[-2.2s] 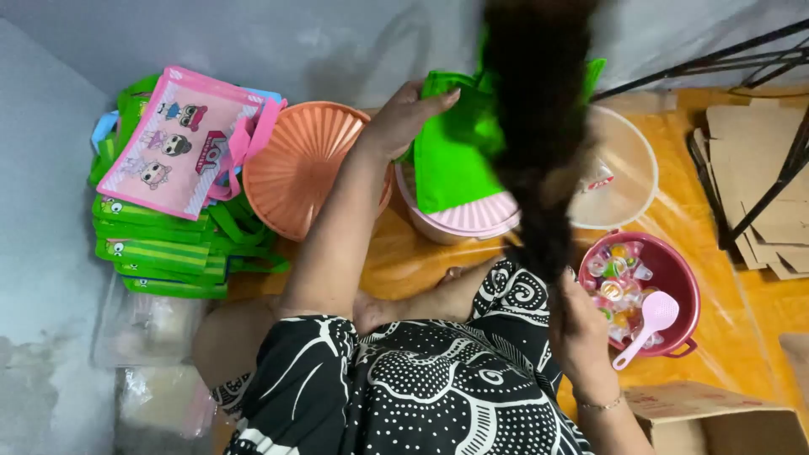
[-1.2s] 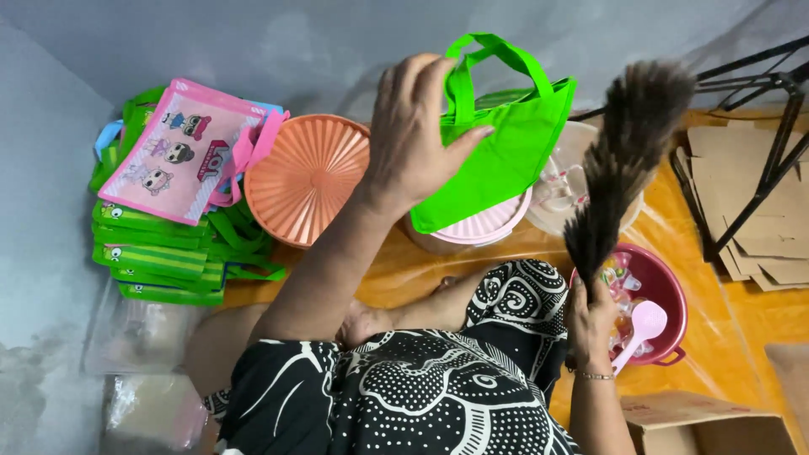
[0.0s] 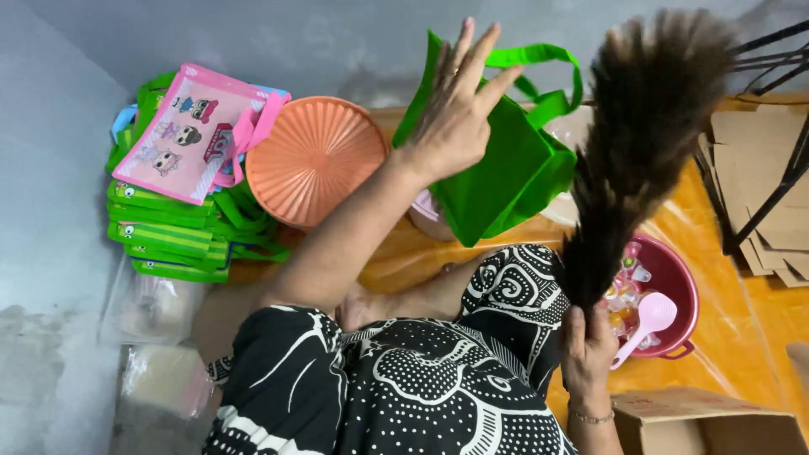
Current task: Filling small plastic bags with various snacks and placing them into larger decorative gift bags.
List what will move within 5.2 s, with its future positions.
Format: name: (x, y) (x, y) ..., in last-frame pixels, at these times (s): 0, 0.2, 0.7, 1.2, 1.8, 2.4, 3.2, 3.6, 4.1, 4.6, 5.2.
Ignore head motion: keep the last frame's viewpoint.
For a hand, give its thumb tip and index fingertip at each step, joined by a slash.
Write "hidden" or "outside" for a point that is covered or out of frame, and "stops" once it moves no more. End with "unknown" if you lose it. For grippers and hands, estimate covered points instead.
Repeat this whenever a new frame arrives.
green Keroppi tote bag: (499, 158) (472, 127) (483, 146) (474, 154) (468, 147) (436, 133) (457, 162) (463, 152) (436, 153) (444, 148) (436, 157)
dark feather duster: (628, 171) (681, 190) (544, 285) (556, 281) (647, 112) (513, 107) (521, 186) (347, 174) (599, 199) (332, 205) (570, 167)
left hand: (481, 104)/(520, 67) (551, 213)/(503, 140) (474, 141)/(466, 138) (456, 167)/(449, 154) (492, 222)/(445, 169) (477, 204)/(465, 155) (427, 185)/(432, 210) (437, 184)/(425, 164) (394, 140)/(395, 132) (391, 154)/(378, 167) (415, 142)/(414, 133)
right hand: (576, 311)/(570, 305) (598, 335)/(597, 310) (594, 409)/(601, 402) (607, 401)/(612, 393) (533, 238)/(561, 226) (467, 249)/(473, 227) (514, 243)/(500, 247) (444, 316)/(431, 285) (598, 262)/(591, 250) (443, 304)/(434, 281) (546, 252)/(544, 245)

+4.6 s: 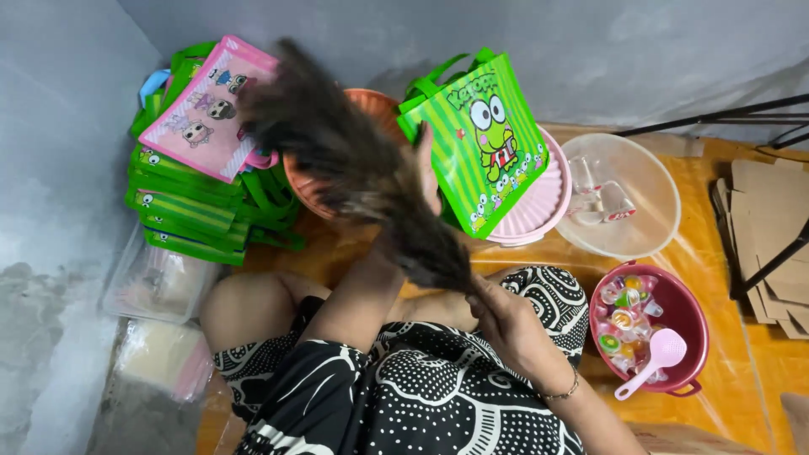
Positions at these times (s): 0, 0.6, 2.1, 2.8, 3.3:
green Keroppi tote bag: (480, 145) (481, 151) (214, 183) (347, 229) (439, 300)
dark feather duster: (373, 183) (608, 182) (474, 196) (550, 241) (548, 249)
left hand: (427, 144)/(412, 156) (465, 132)/(462, 124) (106, 206)/(122, 144) (271, 226)/(295, 169) (388, 292)/(406, 279)
right hand: (469, 297)/(463, 273) (569, 262)/(567, 256) (514, 318)/(506, 299) (549, 265)/(551, 258) (541, 340)/(569, 220)

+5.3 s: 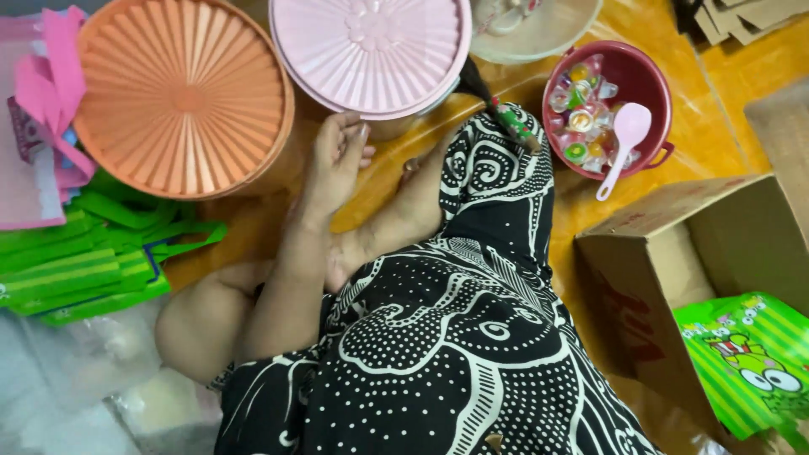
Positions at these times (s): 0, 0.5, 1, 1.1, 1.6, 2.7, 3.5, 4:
round pink lid: (372, 28) (347, 18) (349, 22) (345, 19) (355, 32) outside (608, 127) (593, 128)
left hand: (359, 130)/(356, 122) (304, 82)/(273, 79) (281, 74)/(246, 65) (277, 73)/(244, 65) (290, 104)/(259, 99) (265, 52)/(266, 65) (323, 153)/(317, 141) (342, 164)/(338, 153)

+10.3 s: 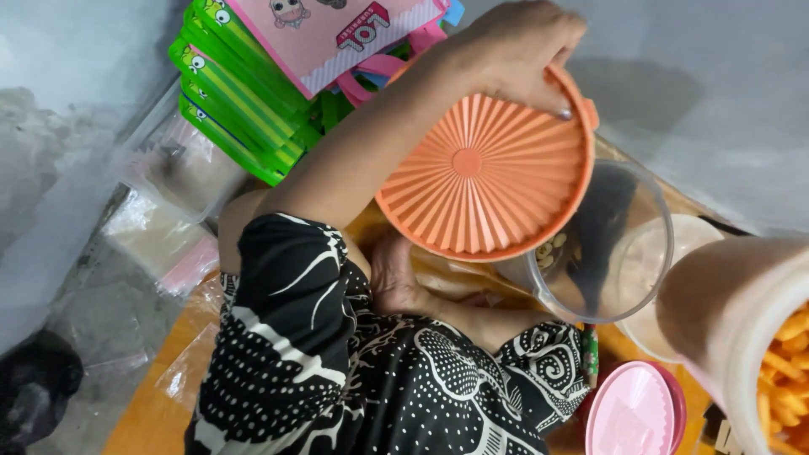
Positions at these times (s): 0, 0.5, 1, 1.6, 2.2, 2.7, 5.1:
round orange lid: (480, 158) (356, 190) (324, 227) (352, 226) (352, 228) (354, 228) hidden
large translucent snack tub: hidden hidden (646, 129) (601, 112) (596, 88) (611, 86) hidden
left hand: (560, 109)/(545, 60) (346, 140)/(302, 78) (305, 185)/(275, 155) (327, 192)/(303, 161) stops

